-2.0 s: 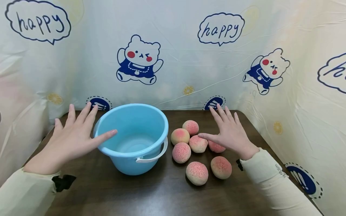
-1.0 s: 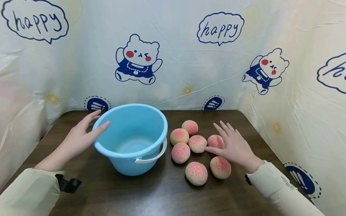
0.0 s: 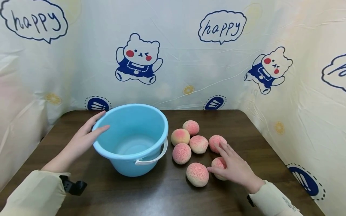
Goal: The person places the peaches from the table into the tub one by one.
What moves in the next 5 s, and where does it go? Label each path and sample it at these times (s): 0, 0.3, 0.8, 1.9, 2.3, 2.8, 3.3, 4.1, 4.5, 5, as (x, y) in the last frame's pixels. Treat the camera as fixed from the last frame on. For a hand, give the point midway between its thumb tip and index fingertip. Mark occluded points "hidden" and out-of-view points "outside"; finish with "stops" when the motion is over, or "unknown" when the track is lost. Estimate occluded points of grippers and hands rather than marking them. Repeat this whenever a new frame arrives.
pink and yellow peach: (221, 169) (221, 169) (221, 168) (220, 166) (220, 161) (219, 156) (218, 147) (211, 135) (207, 131) (200, 125)
right hand: (207, 156) (208, 160) (210, 166) (210, 163) (210, 159) (210, 154) (209, 148) (201, 133) (197, 130) (190, 124)

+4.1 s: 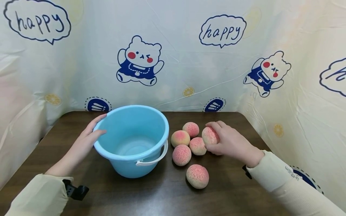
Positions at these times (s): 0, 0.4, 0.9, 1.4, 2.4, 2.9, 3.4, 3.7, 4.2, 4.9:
pink and yellow peach: (212, 137) (208, 132) (201, 126) (193, 121) (177, 114) (165, 113) (156, 115) (148, 117) (137, 119) (151, 147)
right hand: (202, 135) (198, 131) (191, 126) (182, 121) (166, 113) (153, 113) (145, 116) (138, 117) (127, 120) (124, 121)

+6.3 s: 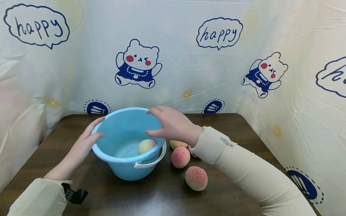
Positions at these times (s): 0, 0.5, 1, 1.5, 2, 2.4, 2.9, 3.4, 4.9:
right hand: (141, 123) (154, 129) (166, 134) (173, 145) (178, 154) (177, 159) (180, 166) (182, 173) (184, 181)

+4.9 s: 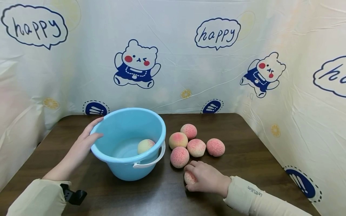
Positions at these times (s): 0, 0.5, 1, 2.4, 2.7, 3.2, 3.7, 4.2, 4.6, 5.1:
pink and yellow peach: (195, 178) (195, 173) (194, 169) (190, 157) (188, 154) (183, 147) (177, 141) (170, 135) (165, 131) (157, 127)
right hand: (183, 181) (184, 175) (182, 170) (178, 156) (176, 152) (171, 146) (164, 141) (157, 134) (153, 131) (145, 128)

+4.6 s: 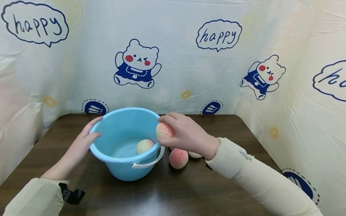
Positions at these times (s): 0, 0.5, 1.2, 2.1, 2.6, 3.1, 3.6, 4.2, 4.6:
pink and yellow peach: (166, 131) (158, 127) (149, 123) (136, 122) (132, 124) (133, 127) (130, 128) (120, 154) (120, 154)
right hand: (153, 131) (146, 128) (136, 122) (123, 121) (119, 123) (120, 126) (118, 128) (126, 126) (133, 124)

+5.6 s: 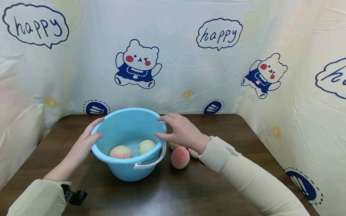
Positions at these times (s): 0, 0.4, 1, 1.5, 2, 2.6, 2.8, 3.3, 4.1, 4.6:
right hand: (152, 128) (156, 130) (163, 132) (166, 140) (168, 148) (169, 153) (168, 154) (167, 156) (166, 160) (169, 163)

